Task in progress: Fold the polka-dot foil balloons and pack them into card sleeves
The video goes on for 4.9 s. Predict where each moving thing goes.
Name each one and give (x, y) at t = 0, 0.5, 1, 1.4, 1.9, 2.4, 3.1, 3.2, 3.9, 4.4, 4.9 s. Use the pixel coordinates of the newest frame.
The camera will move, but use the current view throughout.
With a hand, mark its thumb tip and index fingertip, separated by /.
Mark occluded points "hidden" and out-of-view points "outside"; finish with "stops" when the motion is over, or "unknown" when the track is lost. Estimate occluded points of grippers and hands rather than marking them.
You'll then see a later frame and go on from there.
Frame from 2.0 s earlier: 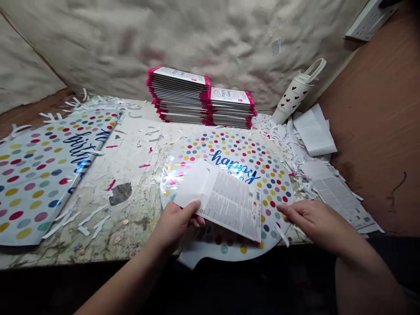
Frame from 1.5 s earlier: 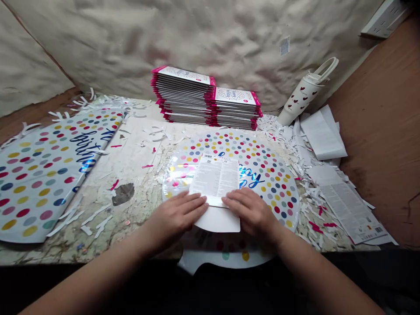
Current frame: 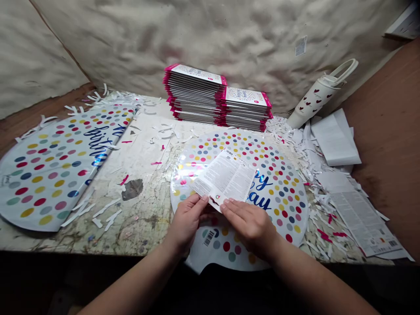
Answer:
pink and white card sleeve: (224, 179) (226, 173) (225, 171) (269, 158) (192, 69) (196, 72) stops
polka-dot foil balloon: (253, 194) (253, 194) (253, 194) (253, 194) (253, 194) (241, 184) (243, 189) (242, 189) (242, 189) (239, 191) (236, 191)
left hand: (211, 196)/(212, 200) (218, 196)/(221, 201) (212, 193)/(211, 183) (224, 172)/(236, 146) (189, 76)/(198, 69) (228, 262)/(234, 264) (232, 245)/(242, 230) (219, 240)/(225, 217) (210, 235)/(215, 237) (195, 226)/(209, 221) (182, 201)/(194, 198)
right hand: (228, 218)/(221, 209) (227, 205)/(222, 204) (261, 221)/(262, 211) (296, 155)/(292, 138) (285, 192)/(280, 185) (273, 249)/(255, 238) (239, 247)/(234, 248) (242, 250)/(236, 248) (237, 237)/(233, 239) (258, 248)/(239, 225) (299, 206)/(287, 204)

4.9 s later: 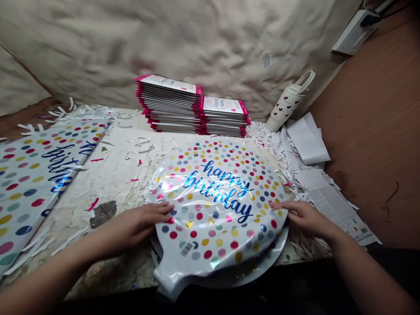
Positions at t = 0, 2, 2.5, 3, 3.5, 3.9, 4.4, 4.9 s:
polka-dot foil balloon: (218, 201) (187, 172) (184, 172) (232, 122) (286, 126) (201, 212) (206, 209) (211, 216)
left hand: (162, 219)/(176, 214) (211, 232)/(211, 227) (151, 190)/(144, 196) (173, 214)/(176, 192) (166, 190)/(168, 192) (168, 168)/(162, 164) (186, 158)/(176, 140) (212, 196)/(216, 175)
right hand: (281, 208)/(271, 207) (178, 209)/(158, 190) (167, 191)/(166, 187) (263, 148)/(256, 137) (289, 189)/(273, 168) (223, 242)/(207, 237) (223, 240)/(206, 234) (250, 199)/(248, 180)

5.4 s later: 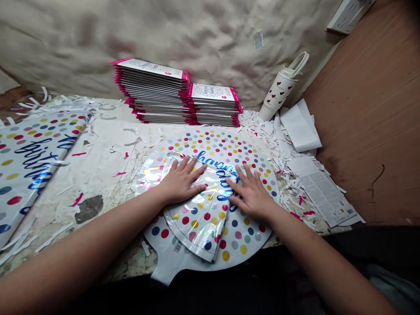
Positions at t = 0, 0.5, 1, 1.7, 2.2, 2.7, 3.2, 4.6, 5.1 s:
polka-dot foil balloon: (200, 206) (201, 205) (200, 199) (193, 186) (189, 189) (198, 198) (207, 217) (198, 185) (189, 187)
pink and white card sleeve: (322, 192) (322, 192) (322, 192) (322, 192) (322, 192) (322, 192) (322, 192) (322, 192) (332, 192)
left hand: (206, 187)/(207, 166) (231, 197)/(240, 180) (232, 193)/(237, 170) (153, 173)/(159, 156) (207, 236)/(203, 202) (190, 216)/(202, 197) (190, 235)/(211, 223) (190, 193)/(183, 195) (185, 201)/(182, 187)
right hand: (232, 200)/(226, 180) (249, 214)/(244, 197) (231, 216)/(215, 211) (224, 174)/(227, 184) (216, 196)/(221, 175) (223, 230)/(206, 223) (227, 220)/(210, 211) (217, 190)/(219, 162) (374, 223)/(362, 208)

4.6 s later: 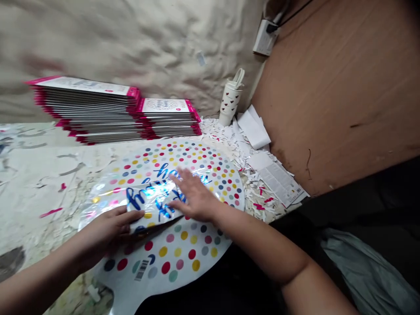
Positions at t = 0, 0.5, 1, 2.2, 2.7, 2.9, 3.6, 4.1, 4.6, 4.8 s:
polka-dot foil balloon: (154, 203) (144, 207) (146, 287) (193, 184) (201, 204) (197, 205) (177, 202) (150, 197) hidden hidden
pink and white card sleeve: (276, 179) (281, 179) (159, 206) (142, 264) (145, 268) (146, 266) (146, 260) (155, 180) (182, 241) (177, 232)
left hand: (147, 213)/(139, 218) (139, 224)/(138, 209) (103, 282)/(122, 256) (157, 247)/(159, 255) (176, 222)/(177, 220) (179, 228)/(177, 226) (171, 221)/(173, 220) (138, 218)/(106, 177) (153, 221)/(153, 230) (160, 227)/(155, 250)
right hand: (175, 203)/(176, 174) (309, 196)/(302, 187) (178, 215)/(165, 218) (197, 181)/(199, 178) (201, 204)/(205, 203) (194, 202)/(198, 200) (181, 206)/(181, 201) (177, 203)/(175, 181) (187, 174)/(187, 181) (172, 214)/(163, 218)

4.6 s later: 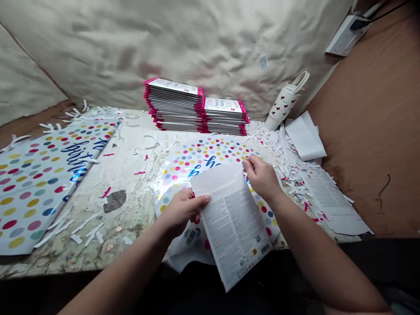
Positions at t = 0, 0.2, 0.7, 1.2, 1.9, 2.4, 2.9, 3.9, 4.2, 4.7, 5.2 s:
pink and white card sleeve: (231, 223) (226, 214) (228, 221) (235, 232) (222, 184) (206, 198) (205, 189) (202, 180) (216, 181) (187, 84) (172, 79)
left hand: (212, 198)/(210, 205) (213, 205)/(207, 222) (215, 209)/(209, 232) (219, 211)/(216, 230) (215, 209)/(213, 197) (197, 235)/(205, 226) (195, 213)/(195, 212) (191, 201)/(195, 208) (189, 203)/(196, 187) (163, 104)/(179, 93) (180, 96)/(184, 88)
right hand: (242, 167)/(239, 173) (223, 197)/(216, 199) (224, 199)/(217, 201) (228, 199)/(221, 200) (234, 209)/(226, 187) (225, 232)/(215, 225) (221, 219)/(206, 210) (208, 202)/(206, 208) (237, 198)/(239, 179) (272, 159)/(271, 149) (256, 221)/(251, 207)

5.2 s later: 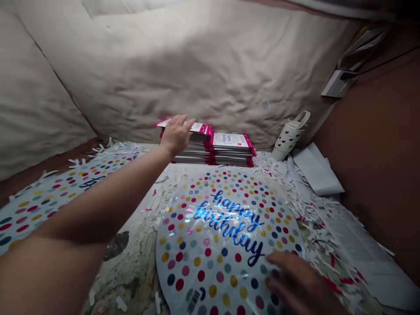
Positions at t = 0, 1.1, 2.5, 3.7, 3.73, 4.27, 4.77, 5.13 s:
polka-dot foil balloon: (228, 236) (232, 237) (229, 209) (228, 206) (228, 206) (219, 205) (198, 208) (195, 204)
left hand: (193, 139)/(197, 132) (223, 291)/(223, 296) (178, 224)/(179, 228) (199, 252)/(200, 224) (200, 252)/(200, 224) (250, 253)/(234, 219) unknown
right hand: (276, 283)/(267, 262) (255, 295)/(262, 293) (292, 227)/(288, 231) (242, 235)/(245, 211) (253, 228)/(259, 208) (274, 201)/(281, 192) (188, 249)/(173, 230) (181, 239)/(181, 231)

